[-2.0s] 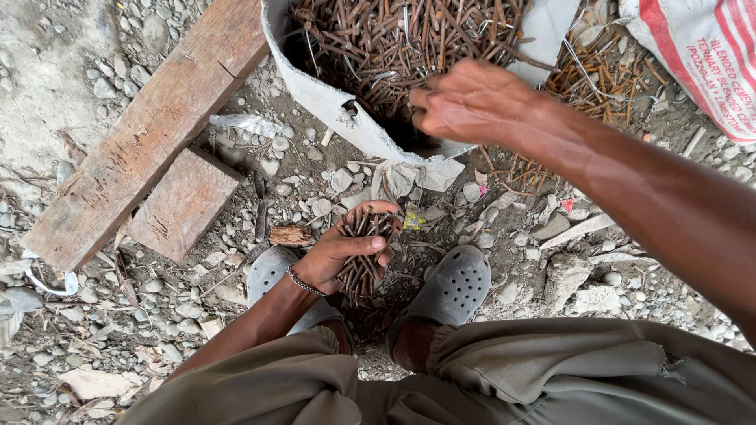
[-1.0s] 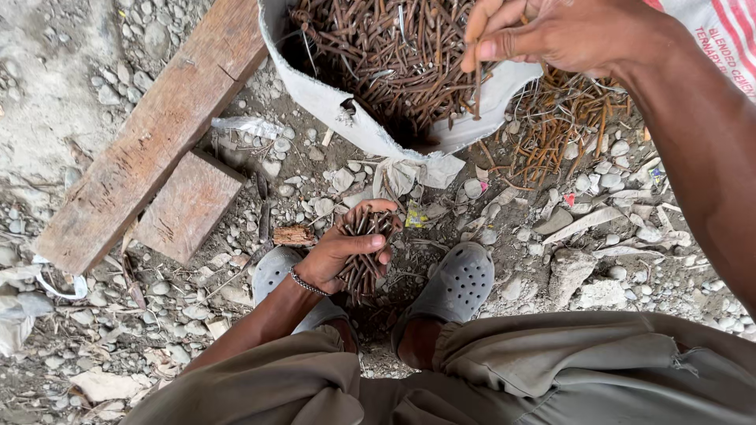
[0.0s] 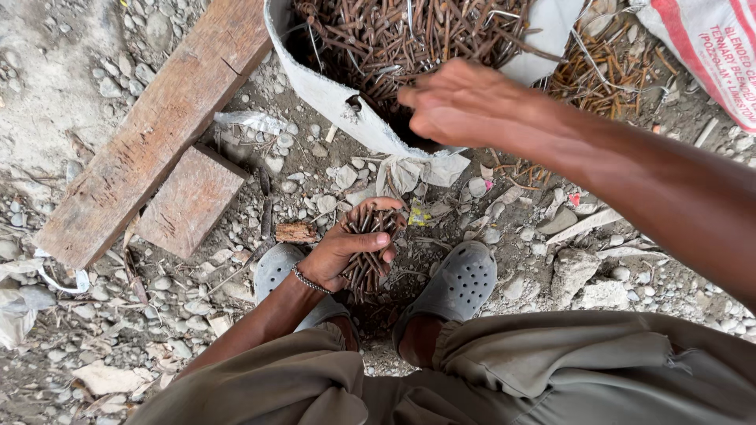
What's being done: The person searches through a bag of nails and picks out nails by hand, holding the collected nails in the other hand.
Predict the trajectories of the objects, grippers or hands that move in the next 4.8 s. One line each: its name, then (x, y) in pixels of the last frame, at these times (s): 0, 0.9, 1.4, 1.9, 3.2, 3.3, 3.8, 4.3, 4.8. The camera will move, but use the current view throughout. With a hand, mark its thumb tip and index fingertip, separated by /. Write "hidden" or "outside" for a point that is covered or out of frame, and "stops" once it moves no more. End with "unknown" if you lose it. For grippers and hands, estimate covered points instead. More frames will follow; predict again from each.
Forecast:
bundle of rusty nails: (367, 250) (371, 248) (368, 246) (362, 238) (364, 264) stops
rusty nail: hidden (433, 105) (462, 90) (373, 221) hidden hidden hidden hidden hidden
left hand: (386, 238)/(398, 207) (389, 236)/(401, 205) (387, 230)/(400, 201) (346, 216)/(375, 188) (374, 271)/(395, 243) (373, 270)/(396, 242) (375, 272)/(398, 244) (375, 268)/(399, 242) (374, 265)/(397, 238)
right hand: (435, 115)/(435, 110) (436, 99)/(430, 90) (444, 88)/(408, 75) (381, 235)/(361, 199) (483, 87)/(491, 100) (474, 102)/(478, 104) (485, 109)/(496, 112) (498, 120)/(469, 111) (469, 109)/(468, 116)

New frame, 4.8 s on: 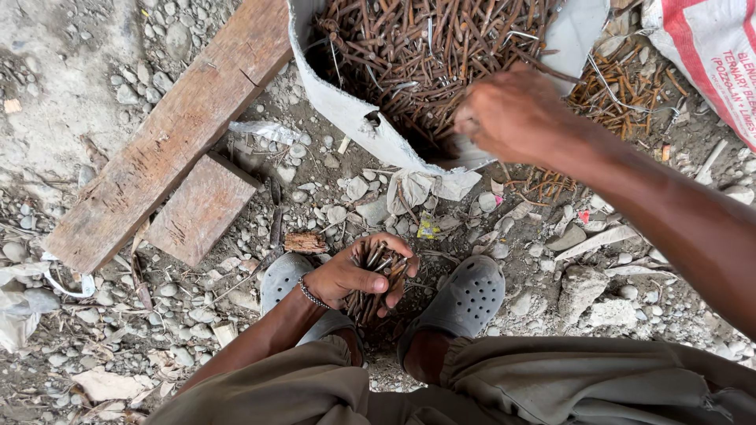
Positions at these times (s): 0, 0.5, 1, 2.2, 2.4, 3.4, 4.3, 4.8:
bundle of rusty nails: (373, 279) (375, 278) (400, 261) (336, 288) (337, 285) (341, 283) (337, 270) (332, 262)
rusty nail: hidden hidden hidden hidden hidden (417, 95) (503, 39) (431, 152)
left hand: (383, 281)/(406, 253) (392, 279)/(412, 252) (407, 255)/(426, 225) (346, 276)/(359, 251) (351, 273)/(364, 249) (350, 269)/(360, 246) (347, 254)/(357, 233) (342, 251)/(357, 229)
right hand: (478, 123)/(477, 130) (539, 73)/(535, 71) (535, 81)/(538, 65) (445, 109)/(410, 90) (431, 103)/(397, 91) (466, 96)/(453, 89) (509, 1)/outside outside

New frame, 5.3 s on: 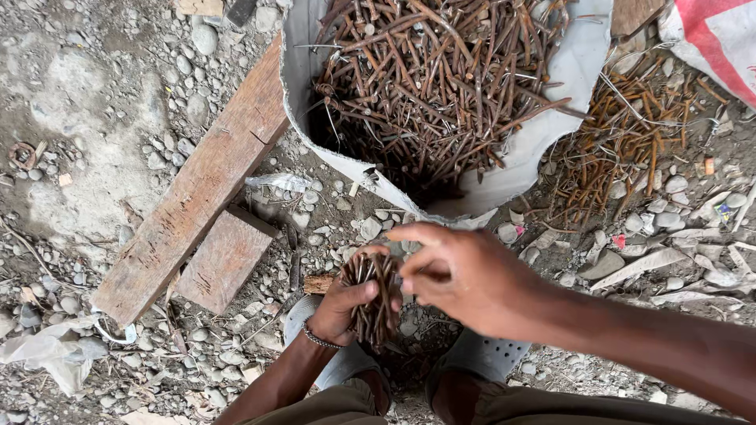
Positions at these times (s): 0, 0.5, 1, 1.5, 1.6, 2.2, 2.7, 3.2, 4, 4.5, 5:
bundle of rusty nails: (372, 297) (365, 318) (366, 319) (362, 319) (362, 315) (363, 296) (353, 314) (358, 332) (348, 339) (351, 345) (354, 339)
rusty nail: hidden hidden hidden hidden (481, 77) (381, 296) hidden hidden hidden hidden hidden
bent silver wire: (332, 123) (332, 123) (332, 123) (332, 123) (332, 123) hidden hidden hidden hidden (380, 145) (439, 101)
left hand: (370, 282)/(386, 251) (366, 318)/(385, 286) (366, 315)/(383, 286) (362, 312)/(379, 283) (363, 310)/(380, 281) (353, 285)/(376, 253) (360, 314)/(370, 273) (356, 344)/(378, 304) (352, 346)/(366, 308) (356, 352)/(369, 312) (360, 345)/(373, 305)
right hand: (408, 276)/(393, 236) (457, 168)/(448, 165) (423, 189)/(404, 159) (444, 107)/(431, 109) (478, 72)/(459, 65) (394, 255)/(386, 253) (404, 200)/(394, 199) (402, 150)/(392, 110) (361, 132)/(383, 133) (390, 126)/(375, 129) (481, 58)/(459, 45)

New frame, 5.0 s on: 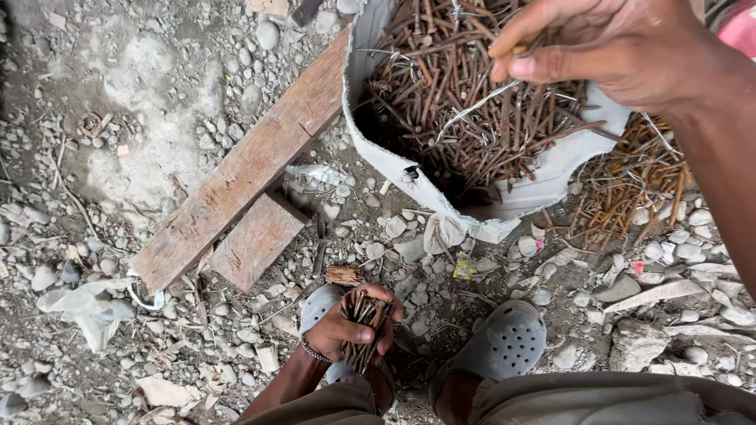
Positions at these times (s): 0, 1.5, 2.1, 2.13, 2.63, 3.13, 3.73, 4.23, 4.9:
bundle of rusty nails: (365, 327) (366, 319) (383, 303) (381, 304) (379, 307) (366, 328) (365, 327) (366, 318) (345, 298)
bent silver wire: (475, 106) (499, 89) (521, 96) stops
rusty nail: (521, 51) hidden (413, 291) (408, 295) (385, 302) (378, 324) hidden hidden hidden
left hand: (370, 333)/(386, 297) (373, 323)/(390, 288) (386, 289)/(395, 258) (383, 287)/(394, 255) (383, 303)/(393, 267) (365, 339)/(389, 300) (364, 342)/(383, 303) (367, 337)/(387, 301) (351, 312)/(369, 278)
right hand: (517, 71)/(498, 60) (528, 130)/(529, 125) (400, 270)/(394, 249) (397, 274)/(390, 250) (386, 300)/(365, 249) (428, 223)/(412, 205) (474, 19)/(474, 9) (447, 39)/(429, 13) (461, 152)/(410, 157)

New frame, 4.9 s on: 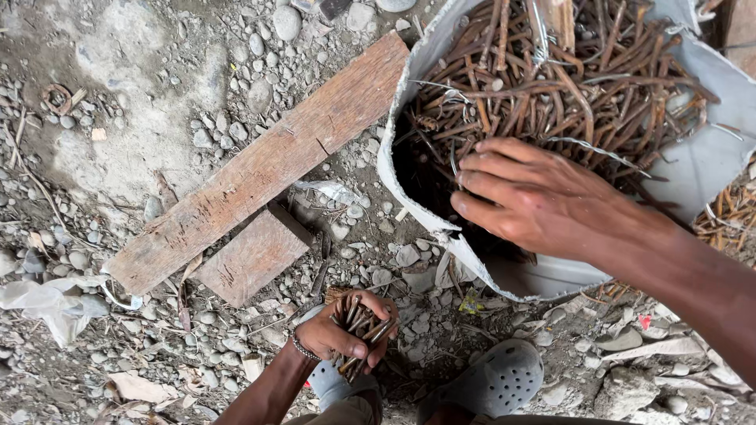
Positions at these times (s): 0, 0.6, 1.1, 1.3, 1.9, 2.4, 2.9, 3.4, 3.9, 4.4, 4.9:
bundle of rusty nails: (357, 334) (217, 331) (250, 332) (304, 359) (339, 328) (331, 298) (334, 308) (377, 295) (375, 287) (368, 286) (340, 276)
rusty nail: hidden hidden hidden hidden hidden hidden (442, 187) (456, 258) (389, 280) hidden hidden
left hand: (362, 350)/(384, 315) (211, 354)/(198, 304) (255, 350)/(245, 301) (308, 372)/(300, 313) (345, 339)/(344, 298) (343, 300)/(345, 260) (339, 315)/(341, 270) (392, 296)/(400, 248) (360, 285)/(384, 242) (369, 286)/(386, 248) (336, 269)/(349, 238)
right hand: (508, 203)/(450, 200) (569, 201)/(554, 190) (554, 178)/(553, 149) (526, 251)/(523, 232) (438, 209)/(432, 194) (455, 198)/(439, 194) (466, 174)/(463, 169) (478, 225)/(465, 219) (411, 254)/(412, 240) (442, 185)/(444, 184) (436, 171)/(424, 174)

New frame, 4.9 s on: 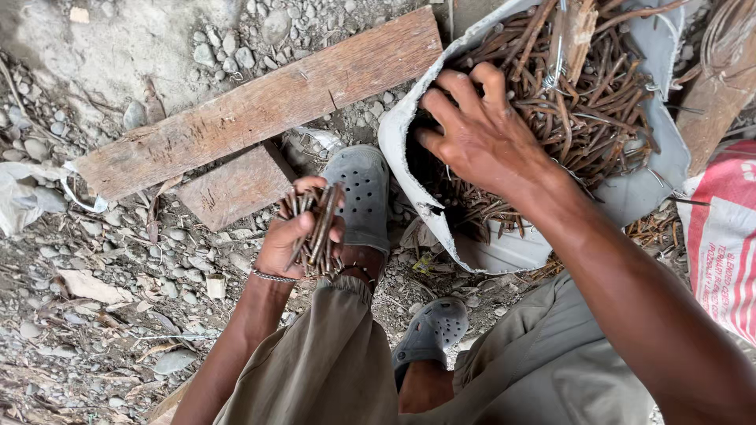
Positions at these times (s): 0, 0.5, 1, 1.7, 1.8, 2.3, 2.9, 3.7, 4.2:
bundle of rusty nails: (312, 227) (349, 231) (359, 243) (328, 227) (327, 226) (339, 233) (369, 231) (359, 233) (360, 229)
rusty nail: hidden (427, 230) (375, 244) hidden hidden hidden hidden hidden hidden
rusty nail: hidden hidden hidden hidden hidden (549, 233) (359, 275) hidden hidden
left hand: (310, 219)/(327, 187) (347, 223)/(367, 186) (360, 238)/(381, 203) (314, 213)/(341, 184) (315, 214)/(338, 183) (328, 219)/(355, 184) (355, 218)/(380, 176) (347, 221)/(376, 179) (350, 213)/(384, 179)
right hand: (439, 140)/(425, 139) (464, 208)/(451, 205) (409, 254)/(390, 226) (470, 198)/(456, 181) (464, 204)/(461, 189) (567, 245)/(570, 233) (358, 305)/(372, 282) (464, 138)/(464, 126) (484, 124)/(485, 124)

